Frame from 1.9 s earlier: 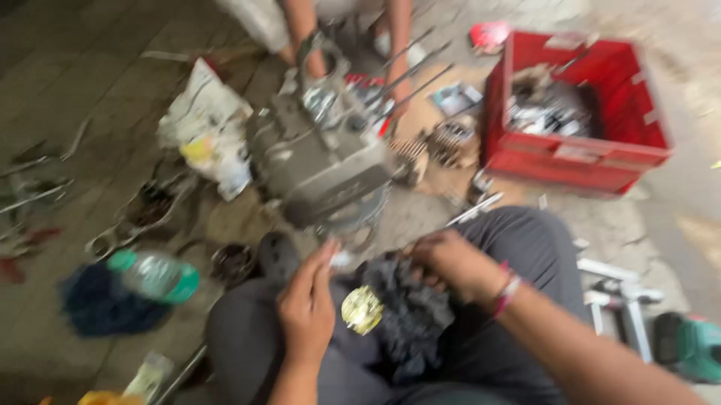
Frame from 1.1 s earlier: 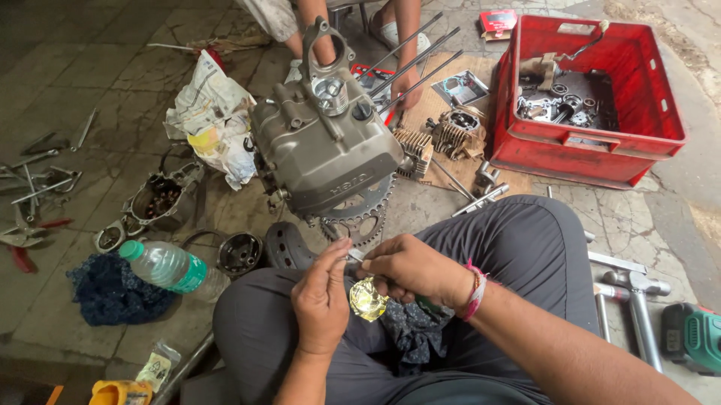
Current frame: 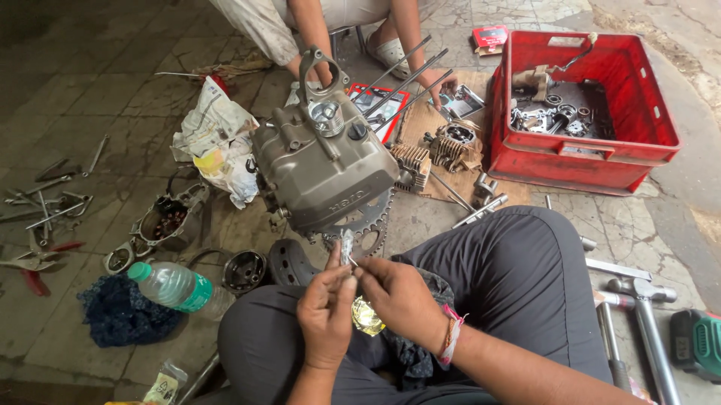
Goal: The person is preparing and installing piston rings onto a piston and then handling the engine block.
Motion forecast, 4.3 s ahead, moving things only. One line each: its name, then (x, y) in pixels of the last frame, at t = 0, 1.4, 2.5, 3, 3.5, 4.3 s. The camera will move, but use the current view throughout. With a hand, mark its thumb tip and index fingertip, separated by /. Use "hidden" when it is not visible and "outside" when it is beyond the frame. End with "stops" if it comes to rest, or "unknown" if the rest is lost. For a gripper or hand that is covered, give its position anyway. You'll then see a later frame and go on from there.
steel piston pin: (346, 246) (368, 286) (370, 283) (371, 286) (346, 286) (322, 289)
small clear plastic wrapper: (346, 242) (368, 286) (371, 283) (373, 287) (372, 298) (526, 197)
left hand: (352, 283)/(351, 272) (347, 273)/(366, 269) (345, 281)/(352, 280) (363, 292)/(367, 270) (325, 287)/(338, 283) (296, 279)/(322, 267)
right hand: (360, 274)/(358, 268) (364, 302)/(385, 311) (375, 299)/(367, 282) (383, 298)/(372, 283) (390, 293)/(386, 293) (575, 277)/(572, 282)

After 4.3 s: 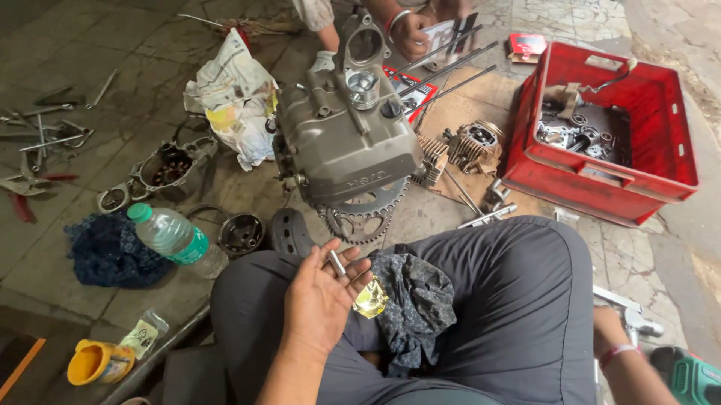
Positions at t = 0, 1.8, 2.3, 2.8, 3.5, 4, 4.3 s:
silver piston: (362, 87) (362, 87) (362, 87) (362, 87) (362, 87) (365, 75) (349, 243)
steel piston pin: (337, 263) (298, 214) (300, 220) (311, 219) (415, 237) (436, 261) (434, 269)
left hand: (313, 248)/(339, 242) (283, 209)/(291, 209) (285, 214)/(293, 214) (294, 212)/(304, 210) (383, 191)/(363, 172) (378, 76)/(356, 62) (318, 238)/(344, 217)

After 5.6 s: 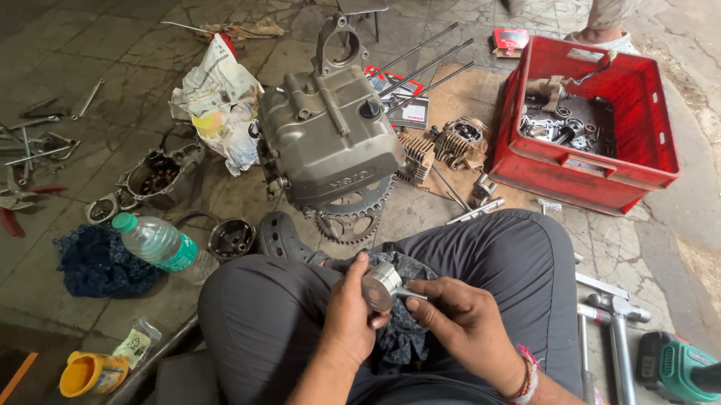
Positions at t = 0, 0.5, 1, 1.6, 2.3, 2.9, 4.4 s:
silver piston: (381, 287) (389, 289) (391, 289) (385, 297) (386, 296) (390, 298) (333, 86)
steel piston pin: (410, 295) (412, 302) (416, 301) (411, 304) (408, 310) (399, 324) (343, 100)
left hand: (359, 256)/(378, 275) (379, 269)/(389, 274) (379, 274)/(390, 268) (372, 269)/(385, 274) (380, 263)/(397, 265) (379, 251)/(404, 265) (313, 256)/(286, 227)
right hand: (413, 308)/(408, 290) (412, 319)/(414, 295) (413, 316)/(416, 296) (412, 319)/(406, 295) (409, 324)/(405, 294) (394, 341)/(384, 313) (335, 113)/(335, 91)

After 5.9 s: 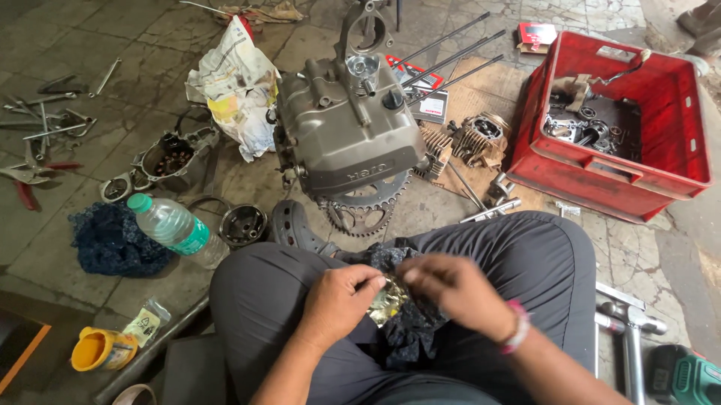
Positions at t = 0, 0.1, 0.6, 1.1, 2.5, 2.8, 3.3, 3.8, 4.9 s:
gold foil packet: (386, 300) (382, 294) (376, 289) (378, 291) (389, 291) (382, 285) (380, 275) (383, 272) (375, 275)
left hand: (382, 281)/(379, 277) (376, 274)/(375, 268) (370, 269)/(367, 264) (372, 271)/(369, 265) (379, 271)/(376, 270) (374, 263)/(373, 264) (371, 262)/(365, 257) (374, 264)/(372, 259) (366, 260)/(363, 246)
right hand: (411, 279)/(401, 271) (509, 232)/(493, 223) (552, 283)/(553, 259) (559, 303)/(562, 281) (542, 281)/(541, 268) (651, 251)/(625, 241) (394, 282)/(391, 277) (396, 280)/(395, 276) (382, 278)/(382, 261)

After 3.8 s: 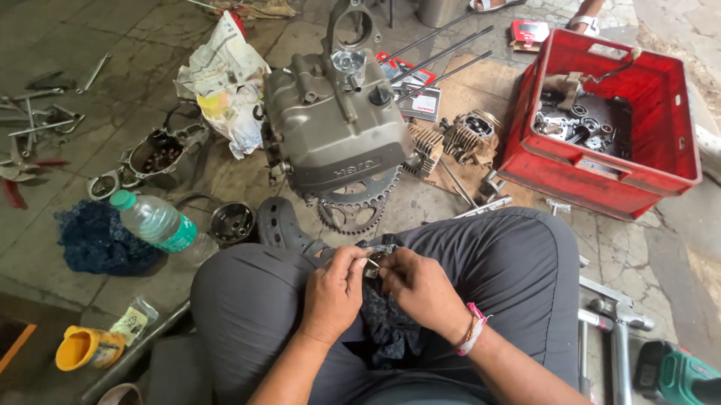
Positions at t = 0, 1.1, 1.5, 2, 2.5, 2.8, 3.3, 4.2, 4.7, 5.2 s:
green-handled screwdriver: (377, 264) (379, 260) (382, 258) (379, 261) (379, 280) (383, 278) (389, 274) (379, 282) (388, 277) (402, 252)
gold foil packet: (373, 267) (365, 269) (364, 268) (364, 266) (365, 259) (368, 263) (371, 253) (373, 249) (373, 249) (382, 276)
left hand: (364, 258)/(362, 253) (357, 254)/(354, 241) (361, 255)/(363, 244) (366, 247)/(371, 257) (365, 241)/(368, 252) (367, 240)/(375, 248) (369, 245)/(375, 251) (369, 247)/(374, 252) (367, 253)/(372, 251) (373, 265)/(373, 248)
right hand: (386, 274)/(386, 271) (372, 273)/(372, 255) (364, 267)/(373, 261) (372, 267)/(379, 254) (374, 287)/(377, 271) (372, 281)/(369, 266) (377, 272)/(373, 262) (371, 280)/(367, 269) (374, 275)/(369, 265) (382, 264)/(378, 240)

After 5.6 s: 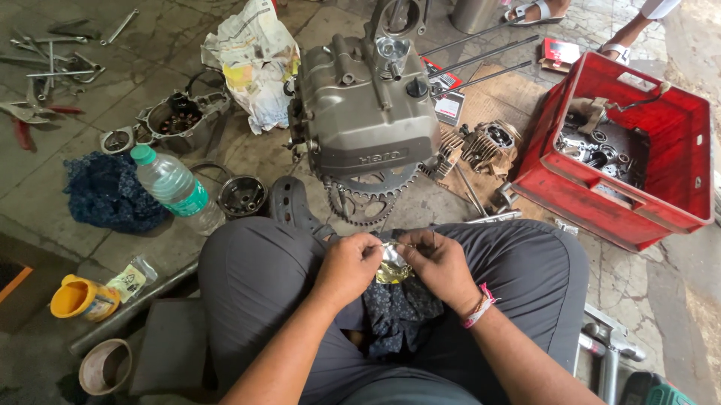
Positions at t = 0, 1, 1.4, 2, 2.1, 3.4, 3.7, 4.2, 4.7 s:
green-handled screwdriver: (429, 247) (439, 245) (441, 246) (435, 249) (435, 249) (447, 268) (447, 269) (447, 276) (431, 274)
gold foil packet: (392, 264) (391, 270) (395, 268) (389, 265) (389, 263) (255, 245) (52, 282) (95, 306) (80, 290)
metal piston rings: hidden hidden hidden (394, 246) (396, 246) (424, 225) (420, 228) (418, 233) (395, 236)
left hand: (382, 249)/(380, 247) (386, 249)/(383, 251) (391, 256)/(387, 250) (388, 251)/(391, 249) (388, 251)/(391, 247) (236, 244)/(237, 238) (37, 297)/(28, 295) (92, 310)/(81, 308) (175, 245)/(164, 233)
right hand: (403, 252)/(401, 242) (405, 253)/(399, 250) (413, 247)/(409, 251) (410, 259)/(407, 255) (411, 260)/(406, 257) (439, 230)/(430, 234) (436, 233)/(429, 237) (434, 239)/(428, 244) (412, 237)/(406, 243)

